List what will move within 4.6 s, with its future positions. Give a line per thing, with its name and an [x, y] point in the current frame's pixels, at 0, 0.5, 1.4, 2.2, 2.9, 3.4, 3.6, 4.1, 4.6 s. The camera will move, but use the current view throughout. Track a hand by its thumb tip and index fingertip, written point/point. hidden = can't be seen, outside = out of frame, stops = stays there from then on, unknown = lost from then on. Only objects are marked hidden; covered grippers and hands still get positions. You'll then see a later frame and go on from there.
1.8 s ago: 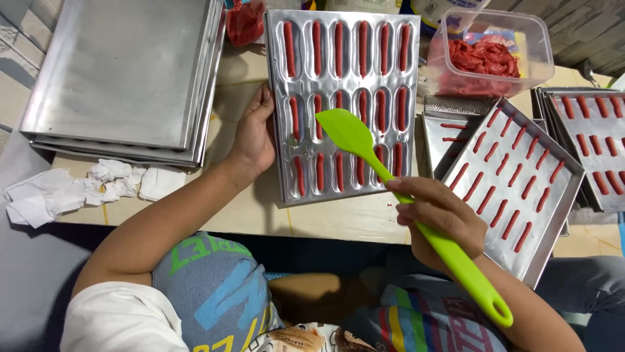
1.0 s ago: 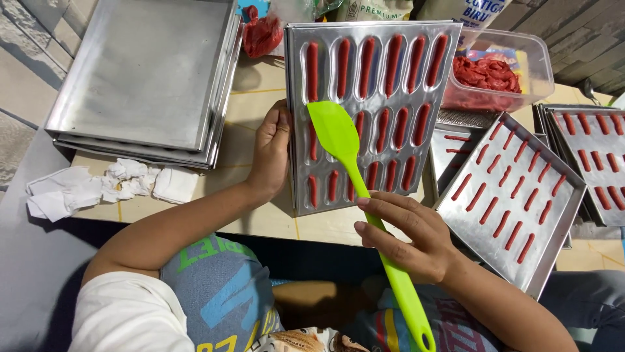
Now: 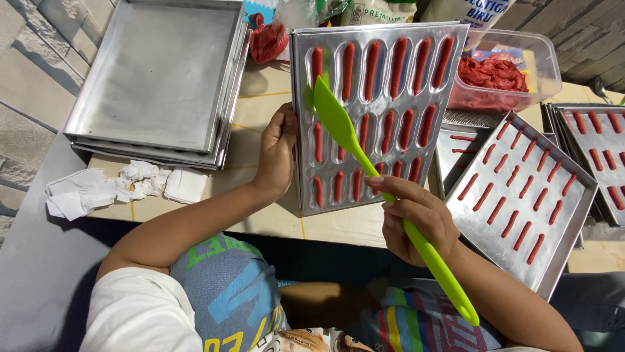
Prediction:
green silicone spatula: [387, 193] [393, 191] [406, 189] [419, 209] [408, 208] [411, 205] [432, 205] [420, 160] [434, 154]
right hand: [383, 212]/[383, 209] [389, 208]/[390, 205] [406, 206]/[405, 205] [408, 228]/[409, 226] [393, 232]/[394, 221] [397, 222]/[398, 215] [417, 226]/[425, 220] [414, 191]/[416, 186] [430, 185]/[431, 176]

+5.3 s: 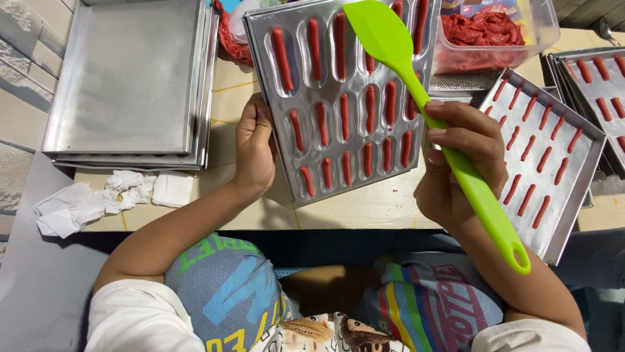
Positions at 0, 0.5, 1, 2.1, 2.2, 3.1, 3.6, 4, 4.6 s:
green silicone spatula: [436, 123] [450, 146] [439, 179] [466, 170] [469, 166] [463, 156] [473, 122] [456, 115] [466, 118]
left hand: [257, 107]/[269, 104] [266, 107]/[276, 101] [265, 108]/[273, 103] [265, 110]/[273, 101] [265, 110]/[273, 103] [266, 111]/[272, 110] [265, 108]/[274, 99] [267, 110]/[274, 102] [268, 113]/[275, 104]
right hand: [438, 152]/[436, 138] [450, 168]/[450, 152] [422, 186]/[433, 176] [460, 171]/[458, 165] [464, 165]/[463, 155] [454, 159]/[457, 150] [469, 156]/[477, 136] [452, 148]/[454, 130] [466, 148]/[464, 128]

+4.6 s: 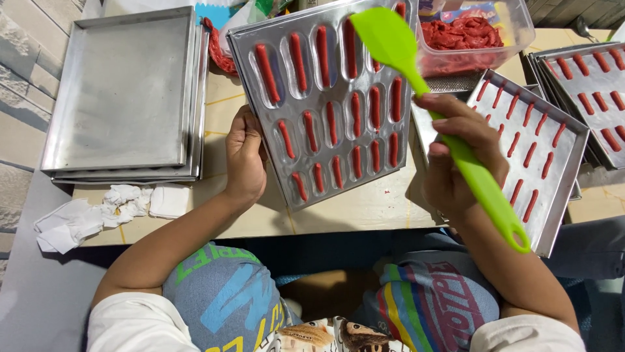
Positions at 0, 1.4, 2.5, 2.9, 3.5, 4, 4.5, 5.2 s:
green silicone spatula: [438, 118] [491, 139] [487, 143] [494, 140] [485, 135] [481, 136] [485, 137] [485, 148]
left hand: [258, 123]/[264, 114] [255, 119]/[264, 112] [258, 121]/[265, 112] [259, 125]/[260, 129] [259, 123]/[263, 123] [258, 122]/[262, 124] [257, 120]/[265, 115] [254, 118]/[267, 112]
right hand: [439, 146]/[438, 128] [497, 152]/[498, 137] [486, 148]/[487, 134] [499, 155]/[493, 137] [495, 129]/[481, 121] [485, 134]/[474, 121] [491, 137]/[481, 122] [479, 155]/[491, 141]

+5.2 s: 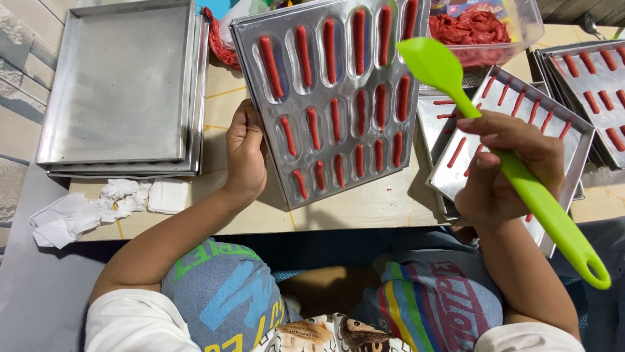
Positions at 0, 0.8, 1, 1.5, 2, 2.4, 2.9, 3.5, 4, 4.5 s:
green silicone spatula: [496, 147] [484, 151] [496, 152] [503, 114] [492, 113] [497, 114] [521, 141] [518, 131] [518, 127] [527, 115]
right hand: [490, 154]/[502, 140] [475, 151]/[478, 138] [490, 149]/[492, 144] [500, 132]/[499, 114] [484, 129]/[489, 111] [492, 129]/[493, 109] [525, 127]/[528, 131] [516, 125]/[522, 121] [528, 128]/[527, 117] [539, 117]/[535, 100]

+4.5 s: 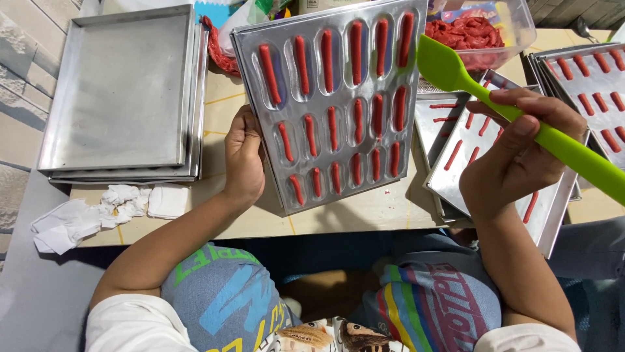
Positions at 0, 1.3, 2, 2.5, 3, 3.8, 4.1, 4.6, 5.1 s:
green silicone spatula: [518, 117] [511, 112] [517, 117] [512, 121] [527, 134] [486, 159] [488, 159] [500, 180] [467, 190]
right hand: [529, 120]/[525, 103] [520, 121]/[517, 104] [525, 123]/[524, 107] [521, 127]/[515, 109] [526, 139]/[528, 118] [477, 162]/[486, 146] [479, 164]/[489, 149] [485, 181]/[500, 164] [449, 195]/[453, 174]

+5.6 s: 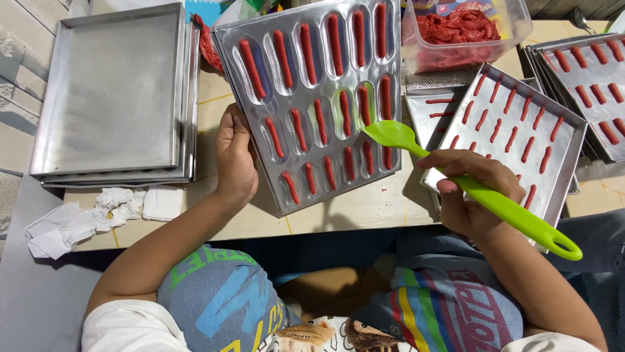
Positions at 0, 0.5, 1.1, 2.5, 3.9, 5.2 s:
green silicone spatula: [457, 177] [457, 176] [460, 174] [494, 158] [494, 173] [483, 170]
right hand: [443, 185]/[451, 167] [442, 185]/[448, 166] [444, 181]/[448, 162] [492, 146]/[477, 142] [479, 168]/[488, 160] [469, 168]/[479, 157]

